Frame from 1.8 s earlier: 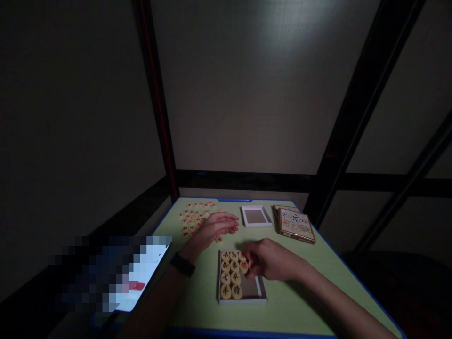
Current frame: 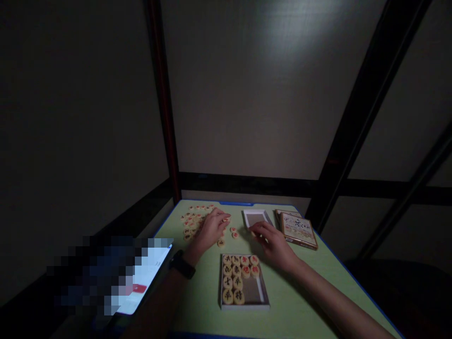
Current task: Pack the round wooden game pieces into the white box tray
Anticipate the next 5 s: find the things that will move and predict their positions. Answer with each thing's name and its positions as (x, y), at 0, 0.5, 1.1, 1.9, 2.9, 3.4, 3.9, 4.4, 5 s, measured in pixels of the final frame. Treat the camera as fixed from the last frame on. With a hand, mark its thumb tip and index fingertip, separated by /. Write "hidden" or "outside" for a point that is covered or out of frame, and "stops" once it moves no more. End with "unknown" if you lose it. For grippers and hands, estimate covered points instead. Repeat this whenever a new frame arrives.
round wooden piece with red character: (226, 220) (245, 239) (247, 240) (248, 279) stops
left hand: (227, 222)/(231, 219) (249, 237)/(245, 236) (250, 238)/(247, 233) (239, 229)/(240, 227) (243, 233)/(242, 232) (242, 234)/(242, 232) (243, 234)/(242, 233) (242, 234)/(243, 233) (239, 235)/(242, 233)
right hand: (255, 235)/(248, 233) (248, 243)/(249, 237) (248, 242)/(246, 237) (249, 279)/(247, 273) (256, 291)/(251, 285) (243, 304)/(248, 281) (260, 293)/(247, 282) (259, 290)/(246, 280) (252, 234)/(252, 239)

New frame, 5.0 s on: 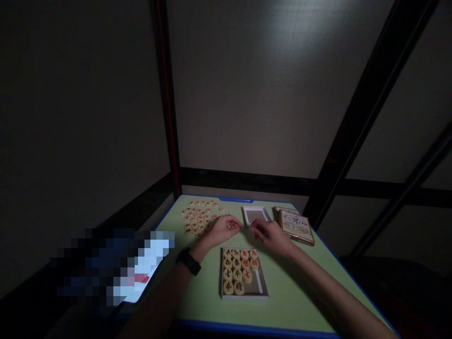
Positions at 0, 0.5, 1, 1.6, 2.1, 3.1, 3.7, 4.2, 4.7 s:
left hand: (239, 230)/(241, 229) (233, 228)/(239, 229) (204, 239)/(201, 225) (206, 232)/(205, 230) (208, 234)/(211, 233) (211, 239)/(214, 236) (211, 238)/(214, 236) (211, 237)/(213, 235) (210, 231)/(213, 231)
right hand: (252, 230)/(251, 234) (253, 236)/(251, 240) (251, 236)/(250, 241) (236, 230)/(230, 223) (229, 229)/(222, 228) (226, 230)/(229, 230) (225, 227)/(222, 229) (218, 226)/(217, 227) (219, 226)/(213, 219)

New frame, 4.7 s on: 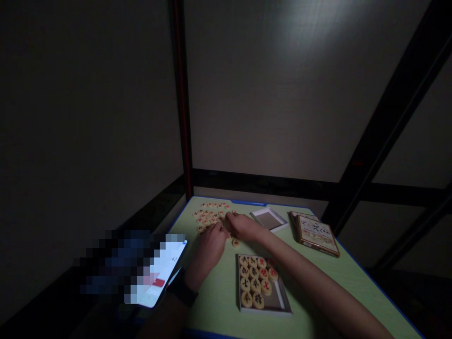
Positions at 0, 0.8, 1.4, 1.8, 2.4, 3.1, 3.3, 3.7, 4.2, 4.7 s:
round wooden piece with red character: hidden (261, 231) (267, 238) (266, 244) (265, 243) (278, 290) (275, 289) stops
left hand: (224, 234)/(227, 235) (265, 229)/(264, 231) (265, 240)/(263, 232) (266, 247)/(265, 235) (266, 244)/(262, 231) (258, 226)/(258, 226) (259, 227)/(259, 227) (260, 228)/(260, 229) (259, 228)/(259, 228) (237, 210)/(234, 210)
right hand: (232, 230)/(226, 222) (272, 235)/(268, 224) (267, 244)/(266, 237) (262, 252)/(267, 243) (263, 252)/(263, 238) (284, 298)/(276, 289) (283, 298)/(273, 286) (286, 287)/(281, 283) (283, 291)/(267, 277) (275, 253)/(270, 253)

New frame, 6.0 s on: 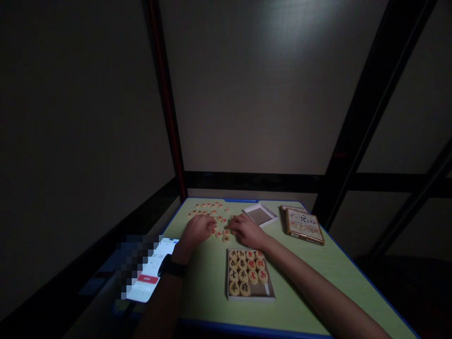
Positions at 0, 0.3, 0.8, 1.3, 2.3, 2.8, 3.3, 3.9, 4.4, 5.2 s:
round wooden piece with red character: hidden (215, 233) (224, 224) (233, 227) (242, 236) (267, 285) (265, 283) (265, 289) stops
left hand: (213, 225)/(218, 226) (216, 236)/(220, 231) (225, 225)/(228, 222) (239, 228)/(233, 225) (239, 227)/(240, 224) (238, 231)/(239, 225) (243, 254)/(246, 261) (235, 242)/(242, 245) (235, 244)/(243, 248) (234, 240)/(242, 242)
right hand: (234, 232)/(226, 230) (231, 234)/(222, 235) (233, 224)/(225, 219) (241, 232)/(233, 227) (242, 240)/(236, 233) (269, 293)/(255, 281) (262, 300)/(260, 288) (267, 312)/(258, 300) (275, 302)/(265, 300) (273, 303)/(260, 297)

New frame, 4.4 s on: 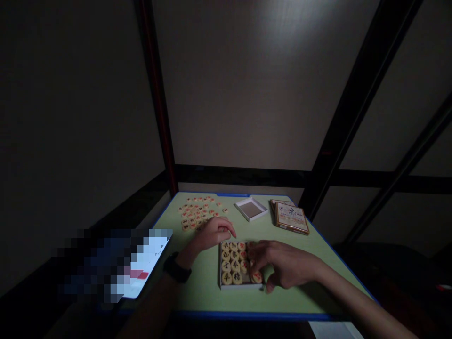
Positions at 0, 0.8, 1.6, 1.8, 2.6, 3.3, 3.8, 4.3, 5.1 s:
left hand: (228, 237)/(235, 240) (226, 233)/(234, 234) (208, 209)/(212, 204) (196, 211)/(200, 210) (196, 218)/(201, 216) (196, 221)/(201, 218) (190, 216)/(195, 215) (204, 212)/(206, 215) (236, 234)/(238, 228)
right hand: (265, 288)/(256, 287) (263, 289)/(251, 285) (265, 297)/(249, 285) (253, 271)/(244, 261) (230, 227)/(222, 222) (230, 226)/(221, 220) (212, 213)/(207, 213) (217, 210)/(214, 212) (235, 238)/(233, 233)

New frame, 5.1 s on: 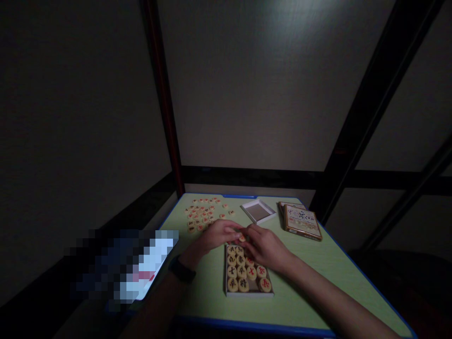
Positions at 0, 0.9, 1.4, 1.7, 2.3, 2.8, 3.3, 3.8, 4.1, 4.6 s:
round wooden piece with red character: (242, 238) (254, 284) (254, 287) (255, 286) (254, 287) (254, 287) (254, 287) hidden hidden hidden
round wooden piece with red character: hidden (229, 226) hidden hidden hidden (232, 225) (245, 243) (254, 272) (254, 284) (255, 285)
left hand: (243, 238)/(244, 232) (252, 273)/(259, 249) (254, 260)/(255, 242) (244, 237)/(246, 230) (228, 226)/(231, 222) (233, 226)/(237, 218) (248, 251)/(250, 222) (241, 227)/(246, 223) (238, 218)/(245, 225) (225, 215)/(226, 223)
right hand: (241, 242)/(239, 237) (251, 296)/(250, 279) (250, 298)/(251, 277) (251, 303)/(255, 291) (249, 233)/(245, 237) (250, 235)/(245, 235) (245, 247)/(239, 238) (254, 285)/(251, 271) (256, 305)/(249, 282) (257, 261)/(257, 256)

